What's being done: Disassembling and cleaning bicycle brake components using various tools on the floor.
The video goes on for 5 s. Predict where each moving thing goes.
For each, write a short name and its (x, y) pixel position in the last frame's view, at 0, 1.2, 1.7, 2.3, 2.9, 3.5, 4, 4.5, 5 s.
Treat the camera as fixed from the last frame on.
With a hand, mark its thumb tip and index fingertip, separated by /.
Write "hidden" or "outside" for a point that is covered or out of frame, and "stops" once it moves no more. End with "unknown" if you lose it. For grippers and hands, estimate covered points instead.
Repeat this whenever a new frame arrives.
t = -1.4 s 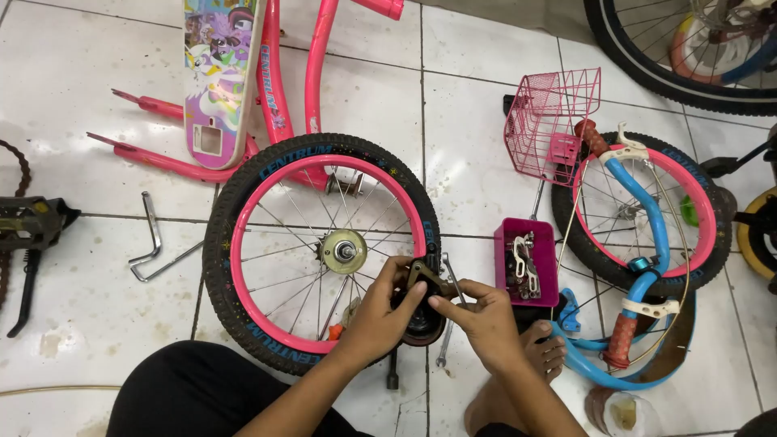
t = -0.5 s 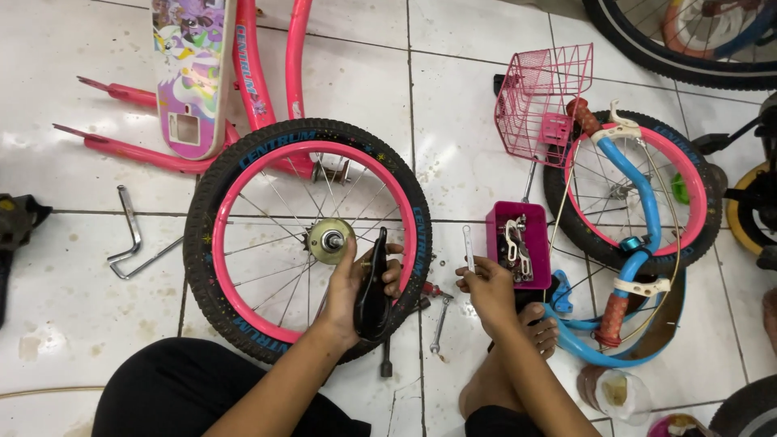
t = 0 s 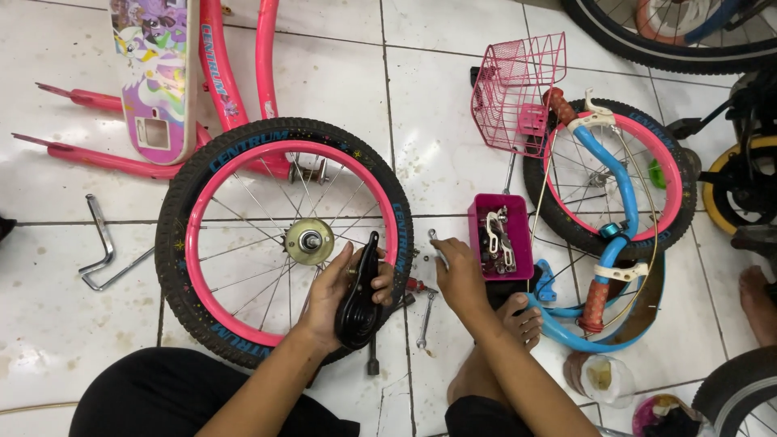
black band brake assembly: (359, 299) (374, 303) (386, 329) (395, 351) (387, 345) stops
small silver wrench: (441, 252) (426, 269) stops
left hand: (347, 246)/(385, 256) (346, 244)/(403, 245) (377, 275)/(423, 269) (391, 289)/(443, 290) (376, 283)/(431, 275) (381, 284)/(432, 275) (381, 286)/(427, 274) stops
right hand: (439, 260)/(431, 244) (447, 306)/(445, 298) (400, 321)/(404, 302) (399, 334)/(393, 318) (399, 327)/(393, 325) (388, 330)/(390, 316) (385, 327)/(389, 314) (386, 326)/(386, 311) (388, 325)/(393, 309)

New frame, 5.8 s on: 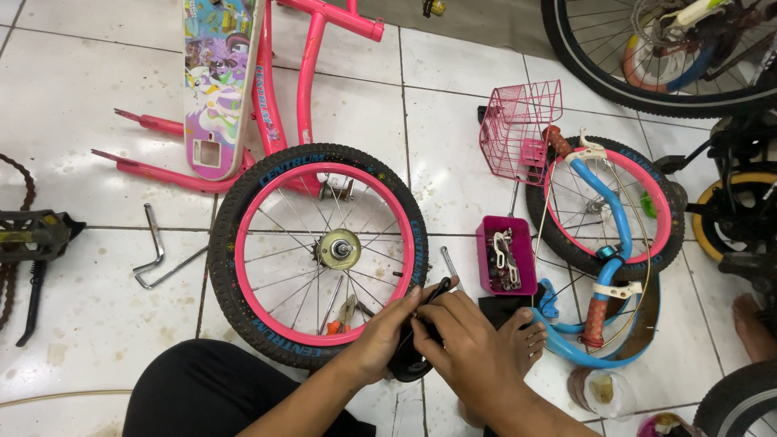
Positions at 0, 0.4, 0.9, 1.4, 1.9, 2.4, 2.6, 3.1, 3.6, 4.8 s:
black band brake assembly: (413, 339) (412, 343) (412, 330) (411, 321) stops
left hand: (420, 287)/(457, 284) (416, 290)/(441, 296) (411, 278)/(446, 281) (413, 277)/(442, 269) (412, 278)/(441, 270) (405, 269)/(440, 268) stops

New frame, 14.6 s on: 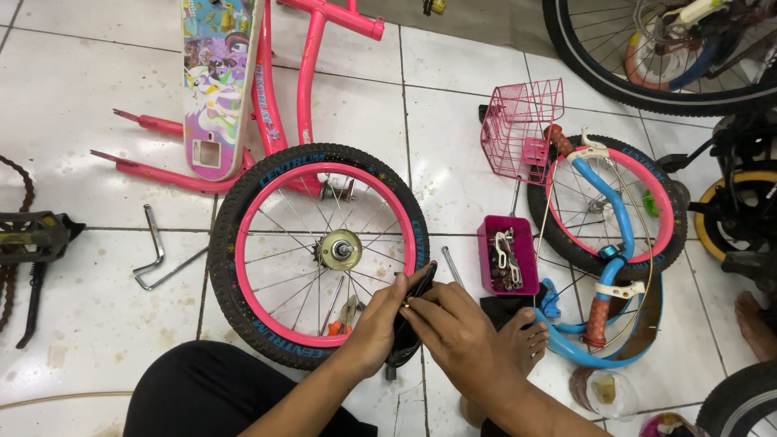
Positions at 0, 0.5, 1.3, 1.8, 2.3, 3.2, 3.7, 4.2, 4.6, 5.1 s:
left hand: (401, 271)/(434, 265) (400, 270)/(432, 265) (401, 269)/(434, 272) (403, 270)/(440, 267) (400, 269)/(435, 267) (403, 271)/(436, 269) (405, 272)/(437, 271) (408, 273)/(445, 276) stops

